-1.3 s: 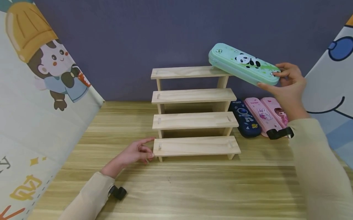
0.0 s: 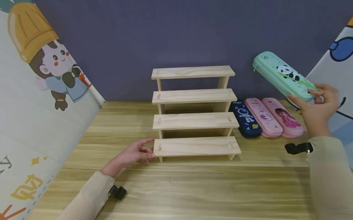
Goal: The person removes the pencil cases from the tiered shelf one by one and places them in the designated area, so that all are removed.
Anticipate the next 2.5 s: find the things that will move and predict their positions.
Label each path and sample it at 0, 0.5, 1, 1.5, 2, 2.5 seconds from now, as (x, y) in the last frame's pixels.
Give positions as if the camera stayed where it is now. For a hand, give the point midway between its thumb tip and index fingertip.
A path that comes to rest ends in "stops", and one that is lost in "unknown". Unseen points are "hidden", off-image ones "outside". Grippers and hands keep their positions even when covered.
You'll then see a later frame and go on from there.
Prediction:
mint green panda pencil case: (285, 76) (294, 89) (299, 98) (304, 103) (306, 109) hidden
right hand: (303, 92) (312, 101) (318, 109) (323, 112) (324, 118) unknown

